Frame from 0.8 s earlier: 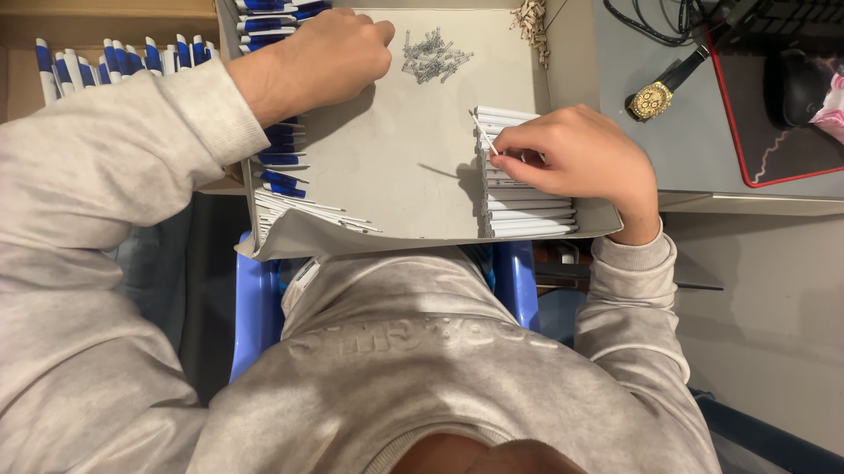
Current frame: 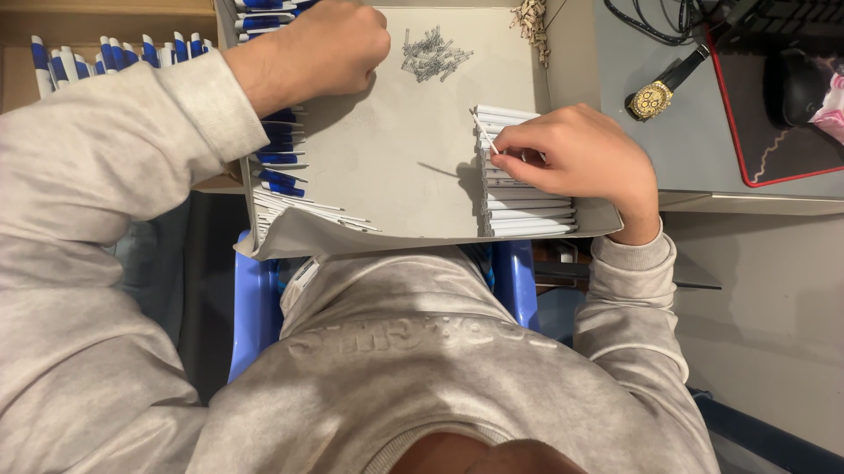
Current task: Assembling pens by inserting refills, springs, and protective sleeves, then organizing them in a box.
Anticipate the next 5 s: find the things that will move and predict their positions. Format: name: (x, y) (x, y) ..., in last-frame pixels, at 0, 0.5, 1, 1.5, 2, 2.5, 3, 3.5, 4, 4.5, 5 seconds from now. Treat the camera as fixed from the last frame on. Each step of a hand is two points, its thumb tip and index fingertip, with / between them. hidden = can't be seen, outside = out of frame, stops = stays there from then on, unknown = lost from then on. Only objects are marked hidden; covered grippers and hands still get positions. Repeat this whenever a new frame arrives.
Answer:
thin white ink refill: (485, 134) (486, 135) (485, 135) (486, 135) (487, 136) (489, 136) (499, 130) (480, 174) (464, 201) (460, 196) (471, 204)
small metal spring: hidden (378, 55) (380, 59) (361, 74) hidden hidden hidden hidden hidden hidden hidden
left hand: (358, 61)/(355, 53) (344, 46)/(332, 51) (351, 48)/(355, 55) (355, 71)/(357, 57) (366, 55)/(363, 58) (410, 17)/(387, 39) (372, 59)/(394, 61) (373, 121)/(391, 142) (413, 167)/(407, 185) (400, 164)/(403, 186) (450, 230)/(473, 212)
right hand: (502, 154)/(516, 165) (502, 153)/(516, 165) (502, 155)/(513, 165) (502, 155)/(514, 165) (502, 155)/(513, 166) (506, 155)/(515, 165) (510, 152)/(521, 162) (497, 190)/(527, 192) (487, 213)/(504, 204) (485, 211)/(505, 201) (481, 208)/(486, 198)

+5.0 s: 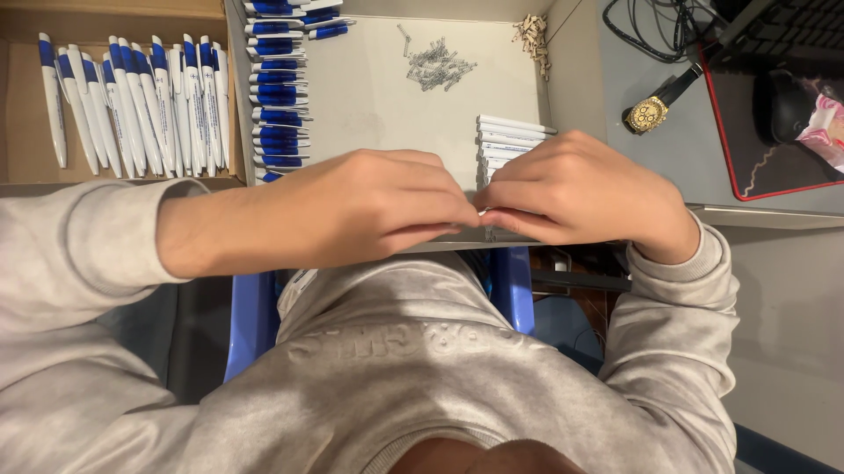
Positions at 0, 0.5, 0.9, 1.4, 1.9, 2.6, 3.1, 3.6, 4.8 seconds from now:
thin white ink refill: (479, 212) (465, 223) (447, 201) (420, 182) (420, 183) (422, 177) (424, 169) (424, 169) (428, 179)
small metal spring: hidden (471, 225) (453, 201) (430, 181) (429, 181) (433, 176) (433, 167) (434, 169) hidden
white pen barrel: (514, 122) (514, 122) (514, 122) (507, 120) (505, 120) (503, 103) (477, 166) (478, 173) (463, 181)
left hand: (460, 237)/(482, 219) (466, 235)/(478, 228) (446, 214)/(451, 202) (422, 191)/(423, 179) (420, 190)/(418, 179) (421, 183)/(414, 170) (420, 170)/(410, 159) (422, 170)/(403, 160) (434, 189)/(423, 169)
right hand: (487, 216)/(491, 207) (470, 224)/(481, 208) (498, 115)/(515, 117) (500, 119)/(500, 121) (509, 116)/(506, 119) (502, 113)/(497, 93) (475, 164)/(445, 154) (475, 175)/(447, 161) (455, 191)/(465, 171)

